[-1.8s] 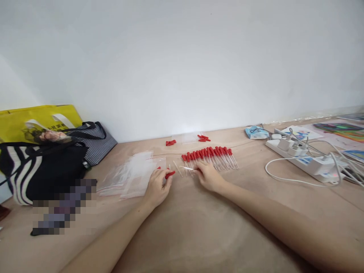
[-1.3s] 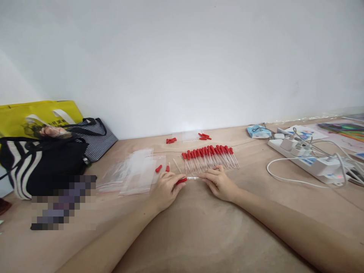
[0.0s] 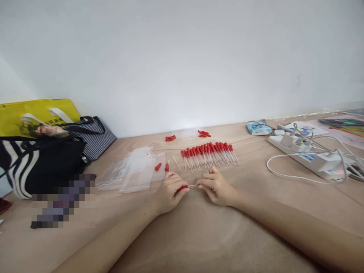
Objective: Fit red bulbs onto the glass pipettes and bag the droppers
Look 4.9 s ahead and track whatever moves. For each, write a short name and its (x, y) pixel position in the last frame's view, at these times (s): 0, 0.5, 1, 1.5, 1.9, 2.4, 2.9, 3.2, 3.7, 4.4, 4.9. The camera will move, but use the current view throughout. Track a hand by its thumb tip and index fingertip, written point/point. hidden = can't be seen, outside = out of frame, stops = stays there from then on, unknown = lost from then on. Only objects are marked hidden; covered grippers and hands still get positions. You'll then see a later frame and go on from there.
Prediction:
red rubber bulb: (183, 187) (173, 168) (177, 150) (181, 153) stops
glass pipette: (193, 186) (187, 178) (180, 162) (184, 164) stops
red rubber bulb: (158, 166) (158, 166) (158, 166) (158, 166) (160, 163) (162, 163) (165, 164) (167, 165) (170, 174) (181, 177) (181, 182)
glass pipette: (176, 163) (176, 163) (176, 163) (176, 163) (176, 163) (178, 165) (180, 165) (175, 161) (180, 156) (191, 176) (192, 181)
left hand: (189, 187)/(188, 191) (178, 168)/(174, 168) (181, 149)/(180, 149) (174, 154)/(173, 153) (159, 167)/(158, 164) (176, 156)/(175, 155) (175, 154)/(175, 154) (168, 167)/(172, 164) (171, 175)/(175, 173) (183, 179)/(186, 176) (187, 184)/(185, 186)
right hand: (201, 185)/(196, 188) (194, 187)/(188, 181) (203, 181)/(197, 176) (203, 181)/(197, 178) (202, 181)/(198, 182) (202, 181)/(198, 182) (201, 175)/(199, 177) (178, 165)/(182, 161) (188, 159)/(188, 159) (202, 177)/(192, 175) (203, 182)/(193, 183)

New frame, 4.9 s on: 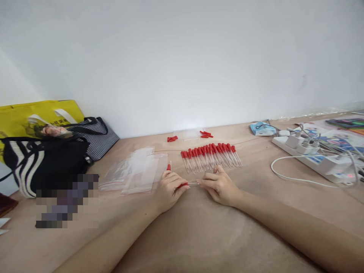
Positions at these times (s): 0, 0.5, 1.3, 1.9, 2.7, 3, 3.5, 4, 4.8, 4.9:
red rubber bulb: (184, 184) (186, 187) (184, 186) (182, 190) (180, 185) (175, 172) (176, 153) (181, 153) (178, 156) (178, 156)
glass pipette: (194, 184) (194, 187) (195, 185) (193, 188) (194, 185) (189, 179) (180, 167) stops
red rubber bulb: (169, 168) (169, 168) (169, 168) (169, 168) (169, 168) (169, 168) (169, 168) (169, 168) (175, 172) (176, 172)
left hand: (189, 185)/(188, 187) (191, 188)/(190, 190) (192, 189)/(190, 189) (192, 189)/(189, 193) (186, 187)/(187, 185) (186, 178)/(180, 173) (183, 158)/(178, 154) (186, 157)/(180, 155) (173, 169)/(174, 166) (173, 169)/(175, 167)
right hand: (206, 184)/(195, 184) (205, 186)/(197, 188) (205, 184)/(198, 185) (197, 187)/(196, 191) (202, 184)/(199, 186) (197, 183)/(194, 186) (206, 183)/(201, 184) stops

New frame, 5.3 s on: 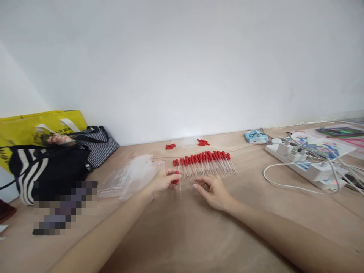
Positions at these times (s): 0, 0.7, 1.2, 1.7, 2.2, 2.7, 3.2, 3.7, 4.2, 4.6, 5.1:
red rubber bulb: (175, 181) (178, 187) (178, 188) (178, 195) (179, 192) (168, 166) (177, 159) (174, 163) stops
glass pipette: (180, 187) (190, 185) (189, 188) (189, 193) (187, 192) (174, 183) (178, 173) (176, 175) stops
clear zip bag: hidden hidden hidden hidden hidden hidden hidden (146, 179) (142, 178) (154, 168) (192, 201)
left hand: (182, 176)/(182, 175) (184, 191)/(183, 190) (183, 190)/(186, 190) (186, 195)/(187, 198) (186, 192)/(186, 195) (177, 168)/(171, 166) (182, 165)/(180, 160) (162, 178)/(162, 172) (151, 189)/(147, 184) (145, 184)/(150, 177) (185, 204)/(190, 194)
right hand: (195, 186)/(193, 183) (199, 188)/(193, 188) (196, 190)/(190, 189) (198, 192)/(191, 194) (192, 193)/(188, 194) (194, 197)/(188, 193) (200, 191)/(196, 191) (200, 191)/(197, 194) (200, 192)/(199, 195) (201, 189)/(197, 189) (200, 207)/(192, 191)

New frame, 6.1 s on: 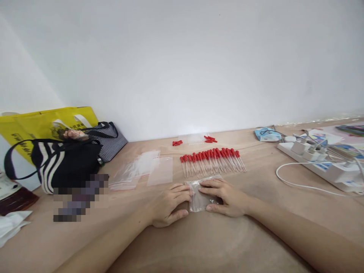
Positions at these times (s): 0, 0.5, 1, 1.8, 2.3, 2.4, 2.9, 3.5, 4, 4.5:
red rubber bulb: (181, 159) (181, 159) (181, 159) (181, 155) (178, 153) (170, 154) (169, 175) (196, 194) (200, 195) (200, 195)
glass pipette: (184, 171) (184, 171) (184, 171) (184, 170) (181, 165) (177, 167) (180, 180) (208, 196) (213, 195) (213, 195)
clear zip bag: (204, 195) (203, 193) (201, 192) (205, 185) (206, 185) (206, 185) (204, 187) (203, 190) stops
left hand: (187, 214)/(196, 204) (192, 219)/(204, 198) (195, 219)/(206, 208) (187, 157)/(185, 155) (185, 149)/(180, 151) (174, 149)/(172, 152) (170, 172)/(167, 171) (192, 195)/(195, 195) (195, 200)/(189, 198) (184, 161)/(180, 158)
right hand: (208, 213)/(198, 190) (209, 212)/(199, 186) (207, 209)/(198, 178) (213, 198)/(205, 176) (214, 198)/(205, 176) (213, 198)/(205, 177) (212, 199)/(203, 179) (211, 203)/(200, 179) (217, 204)/(207, 176) (216, 204)/(206, 177)

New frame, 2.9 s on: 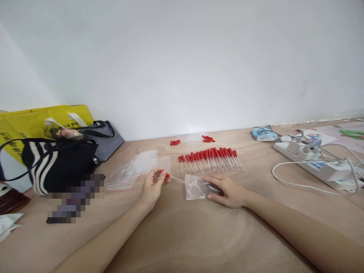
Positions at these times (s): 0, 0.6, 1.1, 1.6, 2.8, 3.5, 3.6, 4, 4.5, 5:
red rubber bulb: (180, 159) (180, 159) (180, 159) (180, 158) (182, 189) (192, 191) (192, 191) stops
glass pipette: (182, 170) (182, 170) (182, 170) (182, 169) (195, 189) (205, 190) stops
red rubber bulb: (167, 175) (194, 194) (199, 195) stops
glass pipette: (178, 180) (207, 196) (213, 195) stops
left hand: (168, 172)/(164, 171) (190, 195)/(193, 195) (193, 200)/(187, 198) (182, 160)/(178, 158) (186, 194)/(184, 188) (194, 196)/(194, 185) (194, 200)/(194, 187) (188, 190)/(190, 192) (189, 190)/(189, 193) (184, 194)/(190, 190)
right hand: (210, 199)/(201, 179) (208, 203)/(198, 179) (215, 204)/(205, 176) (214, 204)/(204, 177) (214, 204)/(204, 178) (212, 205)/(202, 178) (213, 207)/(202, 178) (218, 207)/(205, 179) stops

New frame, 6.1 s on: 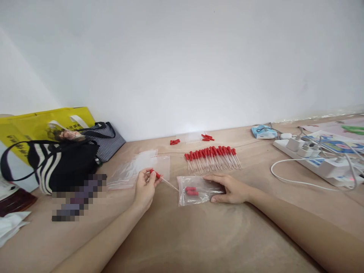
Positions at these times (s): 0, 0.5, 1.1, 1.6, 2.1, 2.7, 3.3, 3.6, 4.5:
red rubber bulb: (155, 174) (173, 181) (186, 184) (188, 182) (188, 182) (188, 182) (188, 182) (188, 182) (185, 182)
glass pipette: (169, 184) (188, 185) (199, 186) (201, 184) (201, 184) (201, 184) (201, 184) (201, 184) (198, 181)
dropper with red bulb: (188, 162) (188, 162) (188, 162) (188, 162) (176, 168) (158, 176) (176, 190) (190, 194) (195, 192)
left hand: (156, 170)/(152, 169) (175, 182)/(171, 180) (180, 182)/(181, 183) (177, 179)/(179, 179) unknown
right hand: (214, 205)/(203, 179) (214, 205)/(203, 179) (209, 205)/(199, 178) (212, 198)/(203, 179) (211, 197)/(202, 181) (211, 197)/(202, 181) (211, 197)/(202, 181) (211, 198)/(202, 181) (213, 190)/(203, 179)

